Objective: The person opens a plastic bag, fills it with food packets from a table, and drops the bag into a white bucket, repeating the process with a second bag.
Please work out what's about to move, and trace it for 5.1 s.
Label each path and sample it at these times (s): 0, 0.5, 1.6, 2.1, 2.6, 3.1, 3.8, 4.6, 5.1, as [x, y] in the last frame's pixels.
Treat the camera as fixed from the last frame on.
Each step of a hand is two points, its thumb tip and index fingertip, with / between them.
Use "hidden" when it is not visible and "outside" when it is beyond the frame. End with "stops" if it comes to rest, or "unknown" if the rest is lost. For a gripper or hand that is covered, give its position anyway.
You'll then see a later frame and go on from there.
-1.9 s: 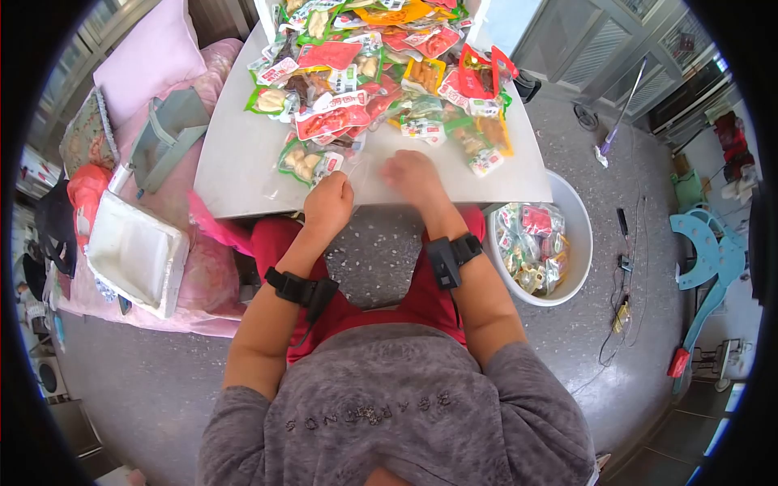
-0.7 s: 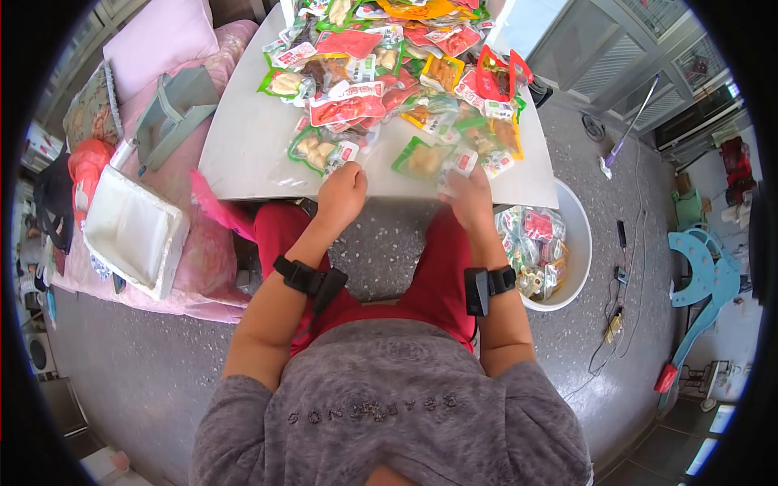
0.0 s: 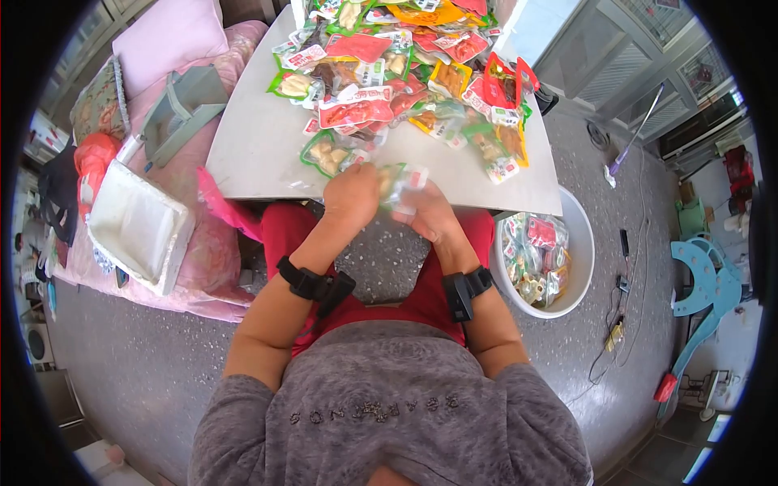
clear zip bag with green packets: [340, 156] [334, 165] [329, 167] stops
green-edged food packet: [396, 187] [340, 184] [316, 180] [312, 184] [314, 180] [312, 182] [310, 182] [307, 182] [304, 181]
green-edged food packet: [491, 151] [491, 151] [491, 151] [495, 142] [457, 158] [439, 167] [389, 176] [382, 176] [388, 178]
left hand: [373, 179]/[367, 179] [383, 186]/[374, 187] [367, 180]/[367, 170] [364, 172]/[362, 171] [365, 172]/[363, 172] [370, 176]/[367, 162] [361, 166]/[359, 170] [349, 163]/[351, 164] [359, 177]/[353, 176]
right hand: [402, 192]/[394, 175] [385, 193]/[382, 200] [351, 180]/[348, 173] [474, 146]/[482, 139] [457, 181]/[468, 161] [447, 187]/[453, 167] [406, 198]/[405, 185] [417, 177]/[418, 178] [410, 175]/[406, 176]

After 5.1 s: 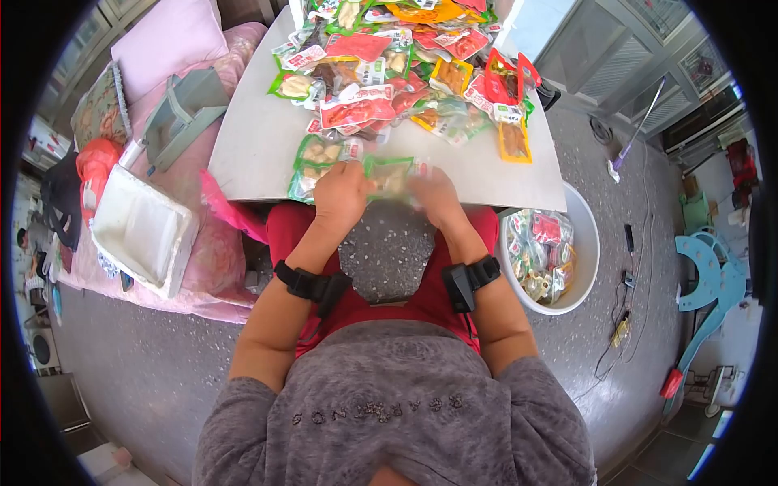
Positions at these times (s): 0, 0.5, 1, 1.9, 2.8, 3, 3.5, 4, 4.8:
clear zip bag with green packets: [327, 166] [329, 167] [326, 163] [326, 167] [321, 196] [339, 180] [419, 238] [517, 270] [545, 237]
green-edged food packet: [391, 177] [345, 157] [334, 156] [334, 159] [332, 220] [351, 205] hidden hidden hidden
left hand: [362, 177]/[356, 176] [377, 179]/[373, 175] [370, 183]/[368, 179] [356, 216]/[355, 197] [269, 148]/[277, 145] [284, 146]/[292, 145] [363, 197]/[370, 196] [399, 226]/[406, 223] [356, 241]/[355, 243]
right hand: [413, 174]/[409, 175] [362, 179]/[354, 169] [357, 181]/[346, 179] [416, 155]/[415, 146] [387, 143]/[385, 142] [408, 149]/[404, 152] [446, 239]/[447, 233] [541, 273]/[541, 271] [598, 227]/[599, 229]

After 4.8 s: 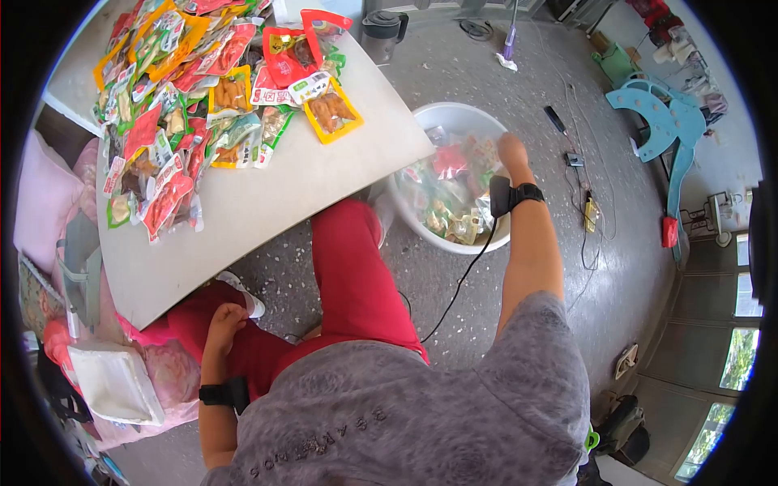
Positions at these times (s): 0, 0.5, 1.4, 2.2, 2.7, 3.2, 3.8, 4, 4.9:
clear zip bag: hidden hidden hidden hidden hidden hidden [107, 380] [105, 391] [170, 295]
left hand: [238, 310]/[240, 311] [239, 309]/[242, 309] [129, 347]/[129, 343] [129, 383]/[131, 383] [137, 385]/[135, 383] [134, 389]/[137, 388] [104, 403]/[107, 404] [90, 396]/[92, 396] [196, 288]/[197, 290]
right hand: [497, 139]/[500, 140] [411, 185]/[411, 187] [327, 255]/[323, 248] [328, 252]/[323, 246] [328, 252]/[323, 246] [329, 251]/[324, 245] [329, 251]/[324, 245] [328, 252]/[324, 246] [189, 285]/[190, 278]

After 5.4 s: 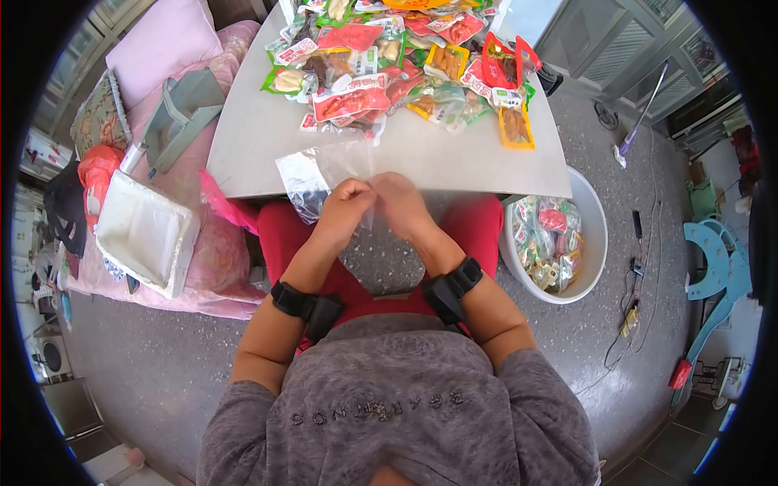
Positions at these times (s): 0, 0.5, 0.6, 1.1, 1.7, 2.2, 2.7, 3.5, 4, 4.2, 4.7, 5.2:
clear zip bag: [326, 177] [325, 181] [323, 182] [300, 159] [292, 151] [294, 146] [294, 147] [311, 152] [330, 154] [330, 157] [301, 153] [293, 156]
red and white food packet: [350, 98] [350, 98] [350, 98] [350, 98] [350, 98] [350, 100] [368, 101] [391, 164] [357, 171] [327, 165] [296, 156] [292, 159]
left hand: [372, 194]/[373, 196] [368, 195]/[370, 197] [363, 195]/[365, 197] [300, 175]/[299, 174] [320, 160]/[317, 161] [328, 158]/[325, 160] [328, 159]/[325, 160] [339, 164]/[335, 167] [352, 174]/[347, 173] [356, 177]/[352, 172] [330, 170]/[327, 171] [329, 171]/[327, 172]
right hand: [376, 179]/[370, 184] [373, 181]/[370, 186] [372, 183]/[369, 187] [327, 167]/[326, 169] [351, 142]/[351, 140] [377, 90]/[390, 86] [403, 105]/[402, 105] [423, 145]/[433, 155] [383, 151]/[383, 175] [364, 159]/[361, 171] [347, 148]/[343, 146] [337, 119]/[337, 121]

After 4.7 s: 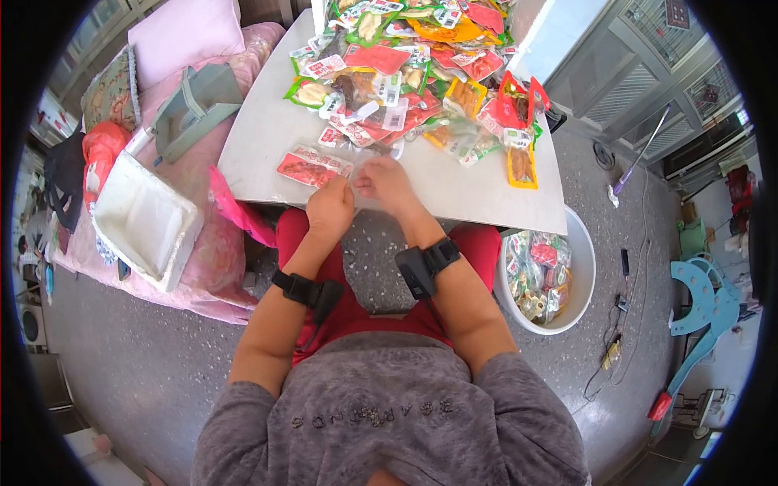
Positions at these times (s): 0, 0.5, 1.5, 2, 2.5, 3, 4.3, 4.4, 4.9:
red and white food packet: [363, 130] [360, 128] [423, 167] [454, 168] [454, 168] [449, 178] [416, 216] [416, 214] [413, 209]
left hand: [347, 187]/[343, 188] [345, 188]/[342, 189] [346, 187]/[344, 190] [357, 188]/[353, 187] [361, 188]/[357, 188] [361, 189]/[357, 190] [367, 200]/[360, 201] stops
right hand: [366, 169]/[363, 166] [359, 139]/[357, 140] [448, 176]/[454, 166] [460, 130]/[463, 123] [477, 163]/[487, 161] [463, 191]/[480, 186] [447, 194]/[450, 180] [444, 190]/[448, 176] [441, 186]/[447, 174]

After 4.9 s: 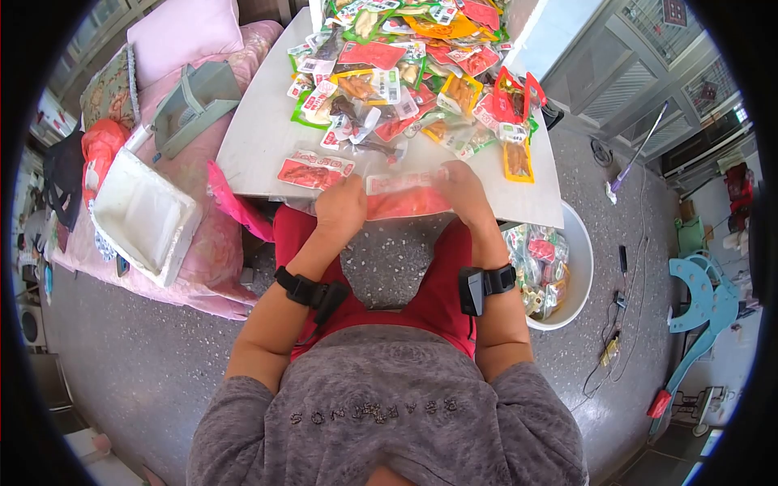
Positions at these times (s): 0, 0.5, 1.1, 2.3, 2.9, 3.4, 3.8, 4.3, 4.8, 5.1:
red and white food packet: [315, 170] [321, 172] [319, 167] [321, 162] [316, 155] stops
red and white food packet: [407, 196] [370, 200] [327, 192] [309, 178] [303, 176] [306, 175] [303, 175] [301, 167] [305, 164] [308, 163]
right hand: [436, 178]/[442, 167] [393, 188]/[389, 183] [362, 193]/[360, 194] [430, 154]/[431, 151] [471, 161]/[471, 157] [472, 161]/[472, 159] [469, 163]/[469, 160] [470, 167]/[470, 163] [472, 166]/[470, 163] [479, 162]/[478, 158]

